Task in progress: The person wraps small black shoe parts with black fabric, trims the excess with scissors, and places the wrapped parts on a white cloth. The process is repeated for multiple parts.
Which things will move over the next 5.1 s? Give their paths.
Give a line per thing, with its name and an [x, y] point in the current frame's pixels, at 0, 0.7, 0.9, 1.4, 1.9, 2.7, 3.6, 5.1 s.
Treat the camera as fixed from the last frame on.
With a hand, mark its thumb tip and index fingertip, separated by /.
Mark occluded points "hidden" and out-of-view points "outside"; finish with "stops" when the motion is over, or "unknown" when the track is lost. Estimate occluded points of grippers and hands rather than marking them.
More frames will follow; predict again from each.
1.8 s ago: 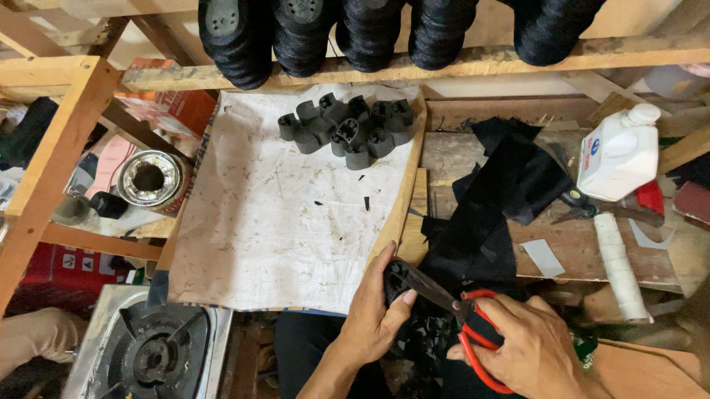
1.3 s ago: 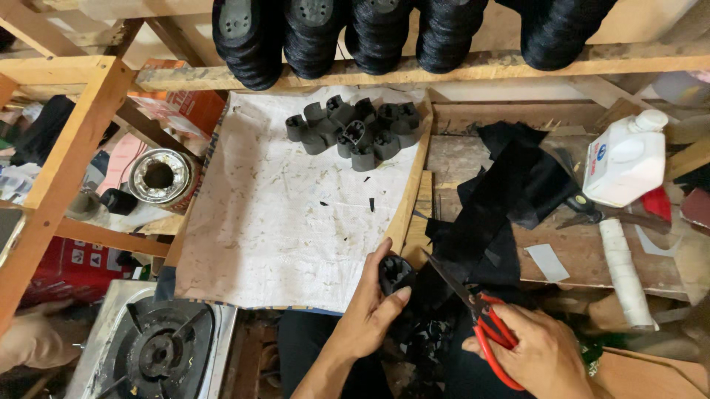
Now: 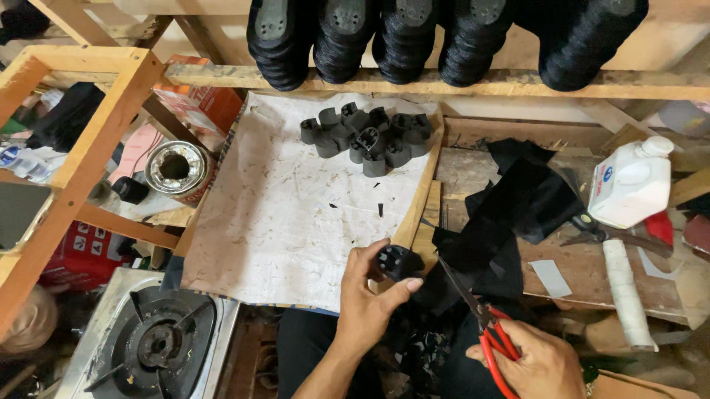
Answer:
red-handled scissors: [483, 315] [467, 322] [463, 318] [459, 316] [485, 310] [457, 328] [470, 329] [467, 331]
fabric-wrapped black shoe heel: [399, 264] [393, 273] [402, 279] [408, 286] [399, 278] [410, 294] [408, 289] [395, 291]
left hand: [414, 284]/[388, 247] [409, 289]/[399, 255] [419, 297]/[409, 263] [424, 304]/[417, 272] [410, 295]/[401, 261] [431, 319]/[402, 273] [421, 313]/[403, 261] [398, 301]/[401, 267]
right hand: [478, 344]/[486, 323] [461, 366]/[480, 316] [449, 358]/[477, 309] [449, 358]/[472, 308] [477, 338]/[487, 318] [445, 371]/[465, 326] [463, 365]/[488, 320] [457, 369]/[471, 324]

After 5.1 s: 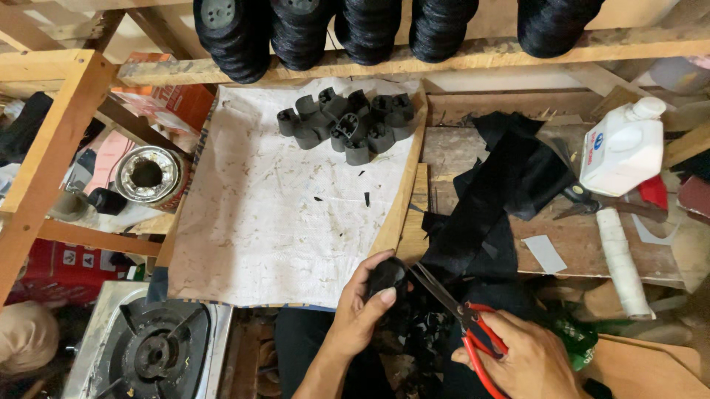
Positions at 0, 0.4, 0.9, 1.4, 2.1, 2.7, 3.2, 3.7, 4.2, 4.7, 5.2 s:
red-handled scissors: [464, 315] [466, 316] [477, 309] [472, 269] [472, 267] [476, 263] [465, 319] [461, 316] [470, 319] stops
fabric-wrapped black shoe heel: [387, 282] [388, 279] [399, 288] [428, 298] [414, 296] [425, 305] [386, 272] [403, 284] [399, 284] [395, 281] [401, 285]
left hand: [390, 291]/[392, 255] [389, 286]/[394, 257] [410, 299]/[398, 258] [429, 318]/[425, 265] [428, 310]/[413, 265] [435, 316]/[427, 275] [397, 279]/[386, 252] [416, 289]/[401, 261] [410, 292]/[401, 261] [406, 287]/[399, 261] [413, 290]/[406, 264]
right hand: [456, 354]/[467, 306] [459, 354]/[468, 309] [462, 342]/[474, 316] [444, 307]/[449, 290] [455, 297]/[462, 282] [457, 293]/[461, 279] [452, 353]/[472, 310] [449, 351]/[471, 309] [469, 355]/[480, 329] [466, 368]/[479, 316] [459, 359]/[470, 311]

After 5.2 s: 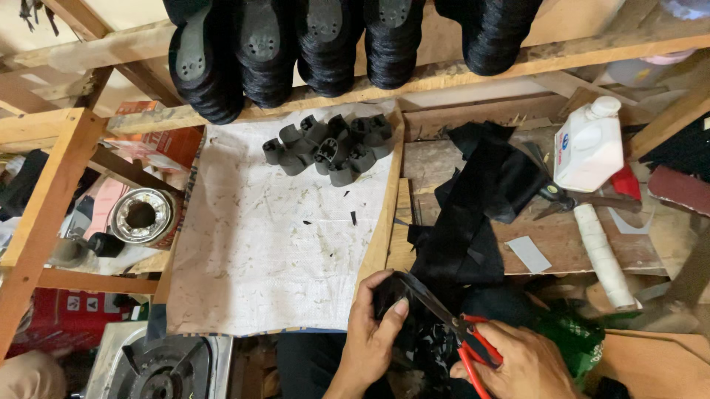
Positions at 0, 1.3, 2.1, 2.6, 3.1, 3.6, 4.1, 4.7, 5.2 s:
red-handled scissors: [459, 326] [464, 333] [466, 341] [461, 337] [462, 339] [466, 333] [495, 222] [488, 215] [488, 215]
fabric-wrapped black shoe heel: [390, 298] [389, 300] [388, 311] [401, 320] [405, 328] [403, 329] [405, 335] [425, 348] [426, 344]
left hand: [402, 303]/[394, 277] [392, 303]/[393, 279] [379, 306]/[395, 288] [397, 313]/[410, 301] [395, 317]/[416, 309] [394, 316]/[416, 316] [394, 322]/[406, 317] [406, 305]/[421, 282] [397, 304]/[418, 284]
right hand: [456, 367]/[463, 318] [464, 379]/[470, 330] [468, 385]/[473, 336] [463, 385]/[465, 329] [469, 390]/[470, 340] [470, 374]/[481, 343] [494, 249]/[522, 233] [432, 330]/[417, 326] [435, 330]/[415, 319]

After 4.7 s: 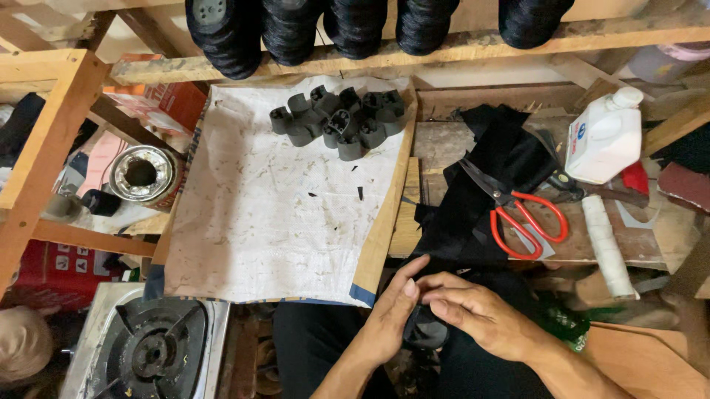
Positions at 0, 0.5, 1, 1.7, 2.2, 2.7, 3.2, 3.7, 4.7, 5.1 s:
red-handled scissors: [503, 198] [503, 198] [503, 198] [503, 198] [503, 198] [503, 198] [500, 197] [503, 271] [467, 327] [465, 329]
fabric-wrapped black shoe heel: [426, 326] [428, 322] [424, 310] [436, 329] [436, 323] [429, 315] [394, 310] [392, 304] [403, 312] [399, 315]
left hand: [411, 283]/[426, 262] [403, 280]/[423, 263] [393, 281]/[415, 268] [450, 360]/[430, 281] [449, 349]/[425, 283] [434, 334]/[420, 286] [381, 305]/[397, 278] [406, 326]/[400, 279] [425, 341]/[417, 291] [416, 343]/[412, 295]
right hand: [435, 308]/[420, 304] [439, 309]/[417, 297] [453, 307]/[424, 284] [452, 308]/[430, 304] [461, 307]/[427, 294] [465, 295]/[442, 277] [517, 235]/[526, 211] [498, 311]/[497, 290] [476, 364]/[487, 318] [476, 364]/[481, 316]

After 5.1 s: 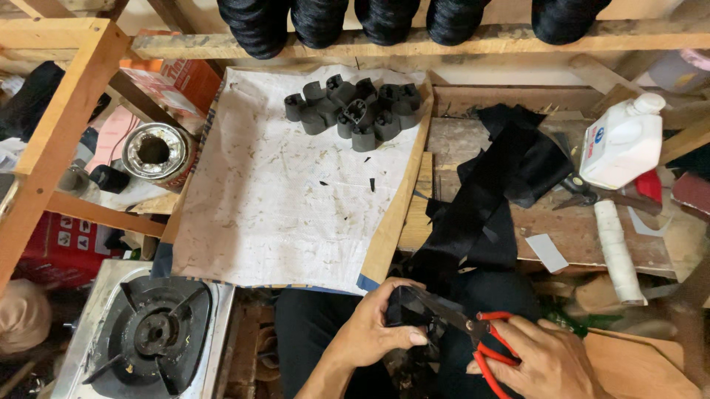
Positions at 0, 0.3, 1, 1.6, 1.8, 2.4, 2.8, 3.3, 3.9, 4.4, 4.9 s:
red-handled scissors: [474, 327] [469, 325] [524, 221] [526, 205] stops
fabric-wrapped black shoe heel: [407, 309] [417, 317] [416, 305] [437, 321] [434, 322] [439, 299] [438, 314] [445, 301] [435, 308] [438, 314] [440, 307]
left hand: [425, 338]/[421, 290] [436, 348]/[431, 302] [428, 332]/[424, 285] [440, 353]/[446, 304] [449, 357]/[449, 307] [442, 321]/[437, 275] [436, 315]/[433, 293] [440, 333]/[436, 281] [457, 332]/[446, 281] [456, 333]/[447, 285] [425, 292]/[440, 289]
right hand: [482, 363]/[489, 316] [479, 364]/[487, 320] [525, 252]/[553, 246] [451, 296]/[427, 292] [448, 302]/[430, 291] [437, 325]/[447, 275] [446, 330]/[445, 289] [440, 327]/[445, 284] [457, 299]/[437, 296] [452, 308]/[437, 298] [455, 309]/[442, 292]

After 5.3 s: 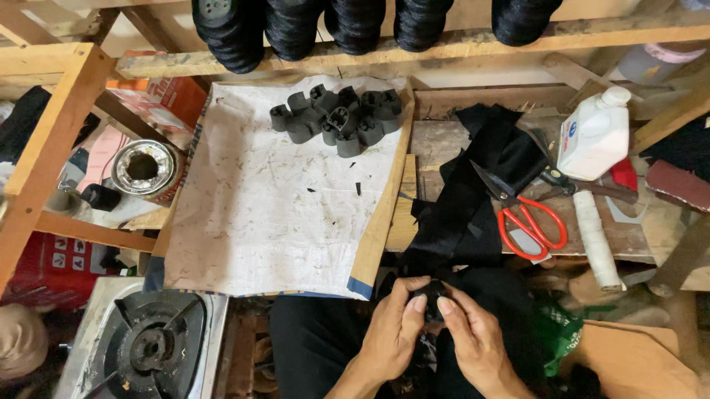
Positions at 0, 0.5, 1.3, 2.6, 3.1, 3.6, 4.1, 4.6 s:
red-handled scissors: [508, 201] [508, 201] [508, 201] [516, 196] [513, 198] [497, 213] [508, 213] [513, 286]
fabric-wrapped black shoe heel: [429, 301] [440, 314] outside hidden hidden hidden hidden hidden
long black fabric strip: [465, 194] [465, 194] [465, 194] [468, 191] [460, 203] [425, 195] [307, 247] [430, 311]
left hand: [426, 303]/[426, 282] [448, 326]/[439, 288] [360, 197]/[365, 192] [410, 256]/[398, 255] [423, 266]/[425, 267] [379, 208]/[368, 204] [299, 239]/[267, 204] [450, 313]/[448, 309]
right hand: [446, 303]/[438, 285] [457, 302]/[441, 301] outside [495, 228]/[508, 209] [528, 226]/[536, 209] [515, 244]/[523, 226] [528, 247]/[525, 230] [506, 323]/[499, 299]

